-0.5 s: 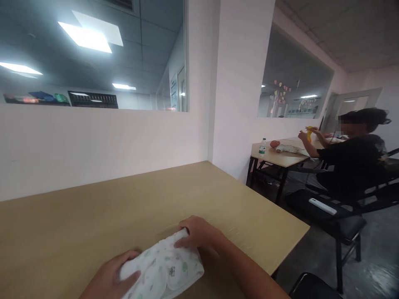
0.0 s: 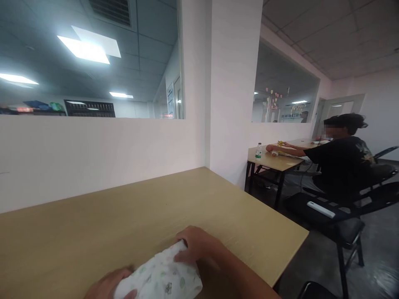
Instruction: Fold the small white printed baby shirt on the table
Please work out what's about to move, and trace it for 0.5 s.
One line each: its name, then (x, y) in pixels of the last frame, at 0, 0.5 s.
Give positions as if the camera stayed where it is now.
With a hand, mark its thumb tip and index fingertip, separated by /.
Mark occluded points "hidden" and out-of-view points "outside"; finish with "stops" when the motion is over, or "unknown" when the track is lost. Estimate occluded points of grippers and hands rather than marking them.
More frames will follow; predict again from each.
right hand: (176, 262)/(182, 248) (177, 247)/(177, 240)

